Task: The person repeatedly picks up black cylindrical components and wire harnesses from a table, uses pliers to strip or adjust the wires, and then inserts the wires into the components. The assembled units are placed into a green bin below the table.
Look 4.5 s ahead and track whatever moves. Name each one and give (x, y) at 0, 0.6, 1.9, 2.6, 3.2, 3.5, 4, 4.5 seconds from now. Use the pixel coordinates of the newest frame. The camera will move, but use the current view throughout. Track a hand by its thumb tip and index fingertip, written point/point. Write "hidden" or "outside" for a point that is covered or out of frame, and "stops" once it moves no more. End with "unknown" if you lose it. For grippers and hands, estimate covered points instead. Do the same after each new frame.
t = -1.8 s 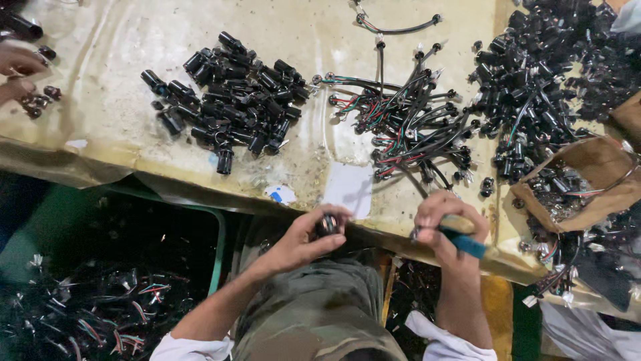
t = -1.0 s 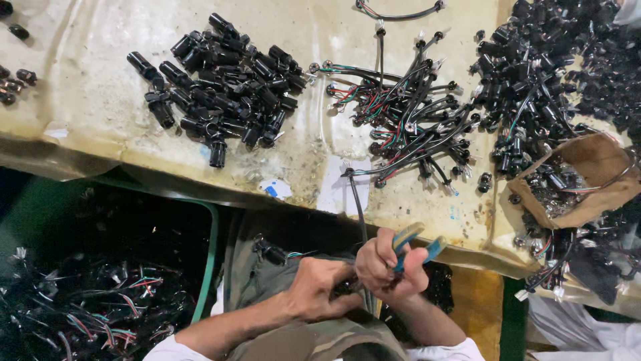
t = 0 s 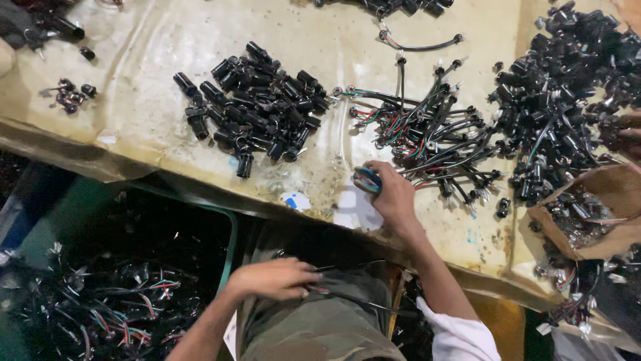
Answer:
blue-handled pliers: (369, 180) (361, 218) (383, 261) (432, 268) (402, 176) (437, 180) (364, 206) (391, 206)
black cylindrical lock barrel: hidden (315, 161) (348, 263) (364, 304) (294, 273) (283, 271) hidden hidden
black cylindrical lock barrel: hidden hidden hidden hidden hidden hidden (315, 185) (324, 216)
black wire harness: hidden (415, 185) (383, 210) (387, 238) (343, 296) (350, 261) hidden hidden
left hand: (307, 297)/(322, 278) (321, 169)/(313, 149) (357, 279)/(356, 264) (373, 320)/(358, 303) (307, 300)/(316, 272) (283, 168)/(268, 147) (324, 193)/(323, 175) (333, 221)/(339, 220)
right hand: (371, 193)/(370, 168) (352, 223)/(361, 202) (355, 257)/(370, 251) (443, 261)/(419, 281) (409, 183)/(404, 166) (406, 171)/(413, 172) (372, 216)/(367, 197) (370, 217)/(378, 206)

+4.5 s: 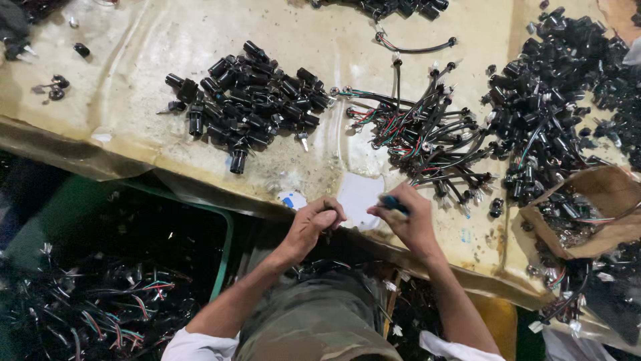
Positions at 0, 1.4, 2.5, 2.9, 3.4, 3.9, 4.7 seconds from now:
blue-handled pliers: (395, 205) (444, 305) (384, 308) (385, 307) (402, 273) (432, 149) (427, 78)
black cylindrical lock barrel: (329, 214) (364, 317) hidden hidden hidden hidden hidden
black wire harness: (415, 175) (396, 246) (362, 295) (366, 289) (362, 273) hidden hidden
left hand: (337, 218)/(344, 218) (383, 329)/(369, 311) (355, 312)/(378, 259) (356, 311)/(372, 257) (346, 278)/(356, 247) (347, 275)/(351, 253) (335, 276)/(338, 260)
right hand: (374, 215)/(382, 205) (444, 314)/(413, 318) (365, 326)/(364, 310) (367, 325)/(371, 319) (379, 276)/(383, 270) (419, 153)/(433, 144) (425, 88)/(444, 81)

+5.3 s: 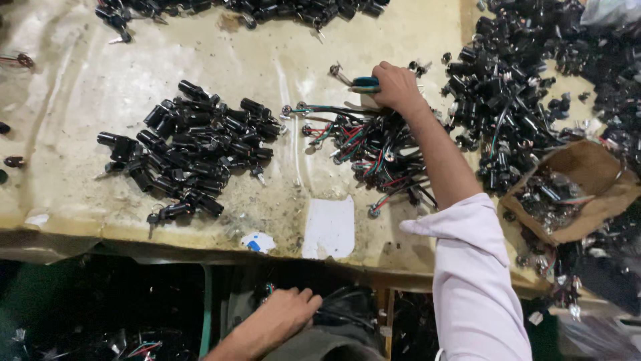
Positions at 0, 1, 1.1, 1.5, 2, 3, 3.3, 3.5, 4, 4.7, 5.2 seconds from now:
blue-handled pliers: (367, 85) (396, 205) (389, 203) (386, 188) (370, 107) (313, 223) (317, 226) (326, 218) (346, 308) (406, 338) (418, 335)
black cylindrical lock barrel: hidden hidden hidden hidden (262, 158) (279, 234) (279, 251) (285, 242) (314, 315) (336, 355) (339, 353)
black wire harness: hidden hidden hidden hidden (335, 116) (308, 169) (310, 175) (314, 176) (299, 248) (345, 274) (341, 272)
left hand: (308, 319)/(307, 308) (297, 241)/(299, 226) (269, 159)/(276, 136) (274, 165)/(282, 141) (277, 173)/(265, 152) (275, 237)/(290, 232) (276, 246)/(291, 247) (295, 254)/(302, 241) (333, 331)/(334, 316) outside/(347, 350) outside/(345, 354)
right hand: (375, 91)/(378, 80) (393, 200)/(400, 194) (387, 201)/(393, 191) (374, 180)/(383, 175) (332, 115)/(349, 111) (327, 230)/(311, 213) (327, 235)/(319, 218) (324, 231)/(320, 216) (338, 333)/(335, 307) outside/(383, 356) (417, 350)/(392, 350)

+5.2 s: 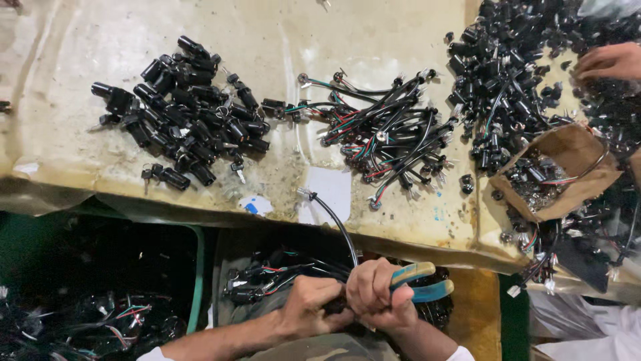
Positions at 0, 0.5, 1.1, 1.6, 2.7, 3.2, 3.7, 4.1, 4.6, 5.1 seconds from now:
blue-handled pliers: (416, 283) (360, 279) (408, 279) (413, 259) (487, 143) (331, 199) (344, 203) (365, 241) (353, 259) (405, 264)
black cylindrical lock barrel: (335, 304) (327, 283) (337, 311) (347, 313) hidden hidden hidden hidden hidden hidden
black cylindrical lock barrel: (272, 106) (272, 106) (272, 106) (272, 106) (272, 106) (274, 109) (312, 225) (312, 229) (319, 268) (341, 299)
black wire harness: (343, 229) (336, 213) (342, 234) (345, 240) (319, 266) hidden hidden hidden hidden hidden
black wire harness: hidden hidden hidden hidden hidden (380, 157) (378, 160) (365, 186) (349, 199) (353, 222)
left hand: (352, 315)/(341, 305) (342, 295)/(335, 279) (346, 324)/(337, 306) (354, 323)/(338, 308) (278, 132)/(284, 106) (295, 116)/(280, 97) (323, 240)/(328, 216) (311, 223)/(321, 234) (337, 286)/(331, 270) (349, 308)/(333, 295)
right hand: (416, 293)/(389, 298) (341, 278)/(349, 269) (439, 294)/(389, 295) (429, 258)/(398, 282) (449, 136)/(452, 135) (334, 211)/(337, 189) (336, 214)/(347, 196) (339, 244)/(347, 235) (339, 272)/(338, 254) (443, 278)/(392, 281)

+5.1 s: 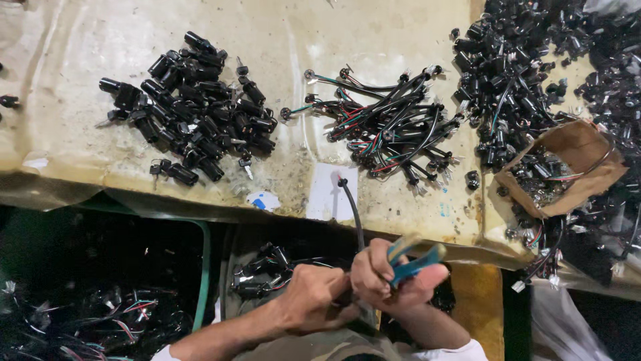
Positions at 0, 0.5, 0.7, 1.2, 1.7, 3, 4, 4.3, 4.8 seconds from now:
blue-handled pliers: (409, 261) (428, 243) (389, 180) (433, 174) (338, 195) (428, 266) (341, 138) (296, 114) (333, 170)
black cylindrical lock barrel: (346, 297) (317, 291) (285, 288) hidden hidden hidden hidden hidden hidden
black cylindrical lock barrel: hidden hidden hidden hidden (273, 152) (335, 284) (270, 279) (272, 266) hidden
black wire harness: (358, 221) (354, 238) (339, 301) hidden hidden hidden hidden hidden hidden
black wire harness: hidden hidden (418, 165) (407, 160) (380, 168) (359, 218) (321, 289) (323, 267) hidden
black wire harness: hidden hidden hidden hidden hidden hidden (322, 103) (324, 106) (350, 134)
left hand: (353, 306)/(338, 293) (322, 306)/(329, 283) (290, 309)/(309, 288) (262, 172)/(279, 143) (288, 159)/(279, 143) (350, 291)/(345, 278) (285, 301)/(304, 286) (276, 283)/(291, 252) (259, 115)/(263, 95)
right hand: (446, 274)/(396, 278) (406, 253)/(394, 252) (393, 179)/(385, 166) (413, 170)/(408, 165) (346, 202)/(341, 183) (437, 292)/(394, 274) (317, 154)/(333, 151) (296, 118)/(297, 109) (320, 184)/(326, 176)

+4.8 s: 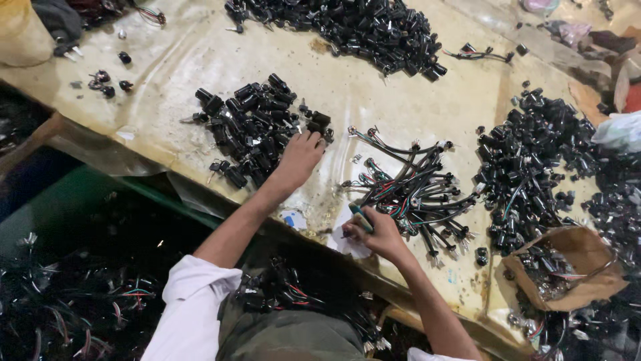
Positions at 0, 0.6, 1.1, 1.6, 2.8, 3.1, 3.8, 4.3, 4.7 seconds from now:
blue-handled pliers: (362, 219) (359, 242) (354, 232) (451, 257) (457, 266) (382, 192) (347, 243) (354, 241) (353, 244)
black cylindrical lock barrel: (314, 130) (330, 223) (322, 239) (334, 260) (325, 308) (288, 307) hidden hidden hidden
black cylindrical lock barrel: hidden (328, 129) (328, 129) (328, 129) (328, 129) (328, 129) (332, 136) (334, 210) (332, 227)
black wire harness: (386, 191) (379, 196) (384, 205) (415, 206) (381, 280) (333, 339) hidden hidden hidden
black wire harness: hidden hidden hidden hidden hidden hidden (381, 208) (381, 191) (380, 199)
left hand: (311, 158)/(319, 143) (345, 239)/(339, 218) (323, 237)/(332, 242) (343, 276)/(351, 258) (333, 322)/(341, 307) (291, 329)/(312, 298) (336, 143)/(326, 133) (323, 200)/(340, 217) (336, 240)/(344, 228)
right hand: (348, 228)/(354, 222) (361, 248)/(352, 229) (361, 242)/(354, 227) (412, 269)/(415, 257) (460, 278)/(432, 273) (376, 195)/(391, 191) (353, 253)/(351, 229) (353, 248)/(357, 234) (345, 253)/(349, 239)

